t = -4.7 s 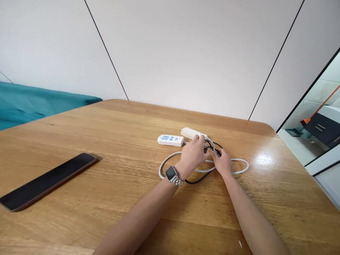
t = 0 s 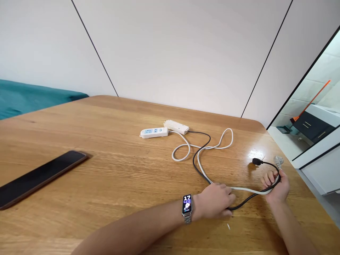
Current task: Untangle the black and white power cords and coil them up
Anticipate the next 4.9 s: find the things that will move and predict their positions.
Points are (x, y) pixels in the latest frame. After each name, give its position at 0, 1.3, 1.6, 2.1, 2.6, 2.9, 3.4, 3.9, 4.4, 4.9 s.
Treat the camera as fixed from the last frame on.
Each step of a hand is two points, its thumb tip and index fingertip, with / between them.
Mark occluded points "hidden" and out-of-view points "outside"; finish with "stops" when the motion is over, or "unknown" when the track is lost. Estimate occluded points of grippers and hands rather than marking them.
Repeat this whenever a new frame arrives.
cream power strip with black cord: (176, 127) (177, 127) (176, 127) (170, 127) (166, 127) (171, 127) (179, 129) (168, 126) (180, 127) (197, 146)
white power strip with blue sockets and white cord: (154, 132) (154, 133) (153, 133) (153, 132) (159, 138) stops
left hand: (233, 221)/(228, 206) (236, 203)/(227, 206) (227, 215)/(219, 216) (204, 151)/(210, 162) (221, 174)/(226, 178) (229, 129)/(241, 151) (148, 99)/(150, 108) (121, 92)/(139, 113) (252, 154)/(239, 156) (157, 107)/(167, 133)
right hand: (279, 168)/(276, 176) (280, 168)/(276, 180) (294, 162)/(283, 163) (261, 163)/(268, 175) (265, 140)/(257, 159) (235, 163)/(251, 172) (183, 207)/(181, 179) (240, 137)/(233, 142) unknown

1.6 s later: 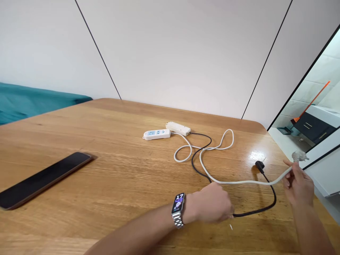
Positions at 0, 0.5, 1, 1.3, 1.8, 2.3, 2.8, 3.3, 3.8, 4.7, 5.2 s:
cream power strip with black cord: (178, 128) (174, 128) (170, 128) (174, 128) (183, 130) (173, 127) (183, 129) (200, 147) (190, 139) (230, 135) (227, 136)
white power strip with blue sockets and white cord: (157, 134) (157, 134) (163, 139) stops
left hand: (229, 215)/(221, 216) (207, 151)/(212, 162) (224, 172)/(229, 177) (231, 130)/(242, 152) (154, 102)/(157, 111) (132, 96)/(147, 115) (253, 154)/(240, 156) (162, 110)/(172, 134) (139, 112)/(147, 151) (241, 148)/(231, 153) (236, 145)/(229, 151)
right hand: (295, 163)/(284, 163) (263, 164)/(269, 176) (266, 141)/(258, 159) (237, 163)/(253, 172) (187, 205)/(184, 179) (241, 138)/(234, 143) unknown

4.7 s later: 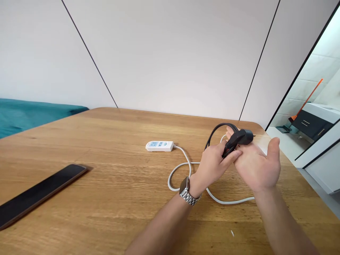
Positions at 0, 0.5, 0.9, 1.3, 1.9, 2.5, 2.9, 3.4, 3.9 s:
cream power strip with black cord: (226, 138) (223, 139) (209, 158) (204, 155) (224, 144) (221, 148) (219, 148) (222, 149) (222, 154)
left hand: (237, 150)/(227, 156) (232, 147)/(225, 154) (217, 132)/(210, 142) (166, 122)/(181, 139) (189, 121)/(194, 141) (216, 135)/(207, 152) (216, 133)/(219, 149) (215, 135)/(218, 141) (217, 143)/(220, 150)
right hand: (278, 132)/(238, 125) (279, 143)/(234, 127) (238, 138)/(236, 141) (212, 150)/(205, 168) (226, 145)/(227, 147) (215, 149)/(218, 146) (231, 137)/(216, 143) (231, 139)/(215, 145) (227, 147)/(219, 146)

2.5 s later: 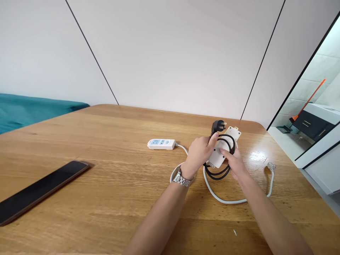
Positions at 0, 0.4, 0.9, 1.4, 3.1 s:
cream power strip with black cord: (224, 147) (222, 147) (225, 148) (224, 153) (261, 143)
left hand: (220, 133)/(210, 151) (220, 132)/(222, 148) (218, 134)/(221, 140) (220, 142)/(222, 149) (224, 150)/(224, 153)
right hand: (218, 148)/(221, 145) (235, 136)/(219, 142) (234, 138)/(218, 144) (230, 146)/(222, 145) (259, 145)/(267, 139)

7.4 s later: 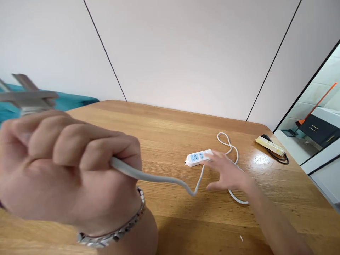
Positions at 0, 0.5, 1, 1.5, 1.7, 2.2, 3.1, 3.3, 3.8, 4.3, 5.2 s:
white power strip with blue sockets and white cord: (200, 158) (200, 158) (194, 162) (200, 170) (197, 165) (203, 169) (215, 172) (209, 171) (187, 162) (195, 190) (187, 189)
right hand: (208, 185)/(202, 163) (216, 153)/(227, 161) (266, 137)/(234, 125) (203, 165)/(202, 165) (212, 158)/(214, 165) (227, 150)/(229, 149) (219, 154)/(218, 154) (215, 154)/(218, 147) (222, 147)/(228, 155) (256, 130)/(253, 139) (205, 178)/(213, 184)

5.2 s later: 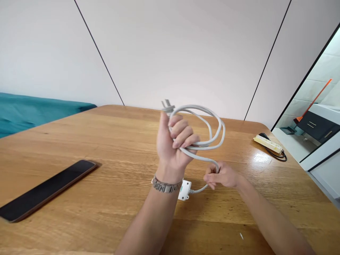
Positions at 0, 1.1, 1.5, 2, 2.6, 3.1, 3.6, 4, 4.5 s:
white power strip with blue sockets and white cord: (184, 190) (243, 169) (234, 140) (227, 147) (223, 154) (228, 176) (237, 164) (233, 176) (218, 187)
left hand: (170, 105)/(172, 129) (222, 127)/(204, 146) (232, 129)/(216, 149) (238, 135)/(224, 151) (234, 138)/(222, 150) (244, 159)/(238, 162) (253, 178)/(245, 162) (242, 195)/(242, 173) (232, 211)/(236, 182)
right hand: (203, 178)/(211, 184) (256, 130)/(259, 141) (251, 135)/(254, 145) (226, 152)/(221, 139) (244, 140)/(220, 134) (237, 143)/(234, 146) (244, 138)/(247, 142) (245, 154)/(249, 162) (236, 170)/(241, 183)

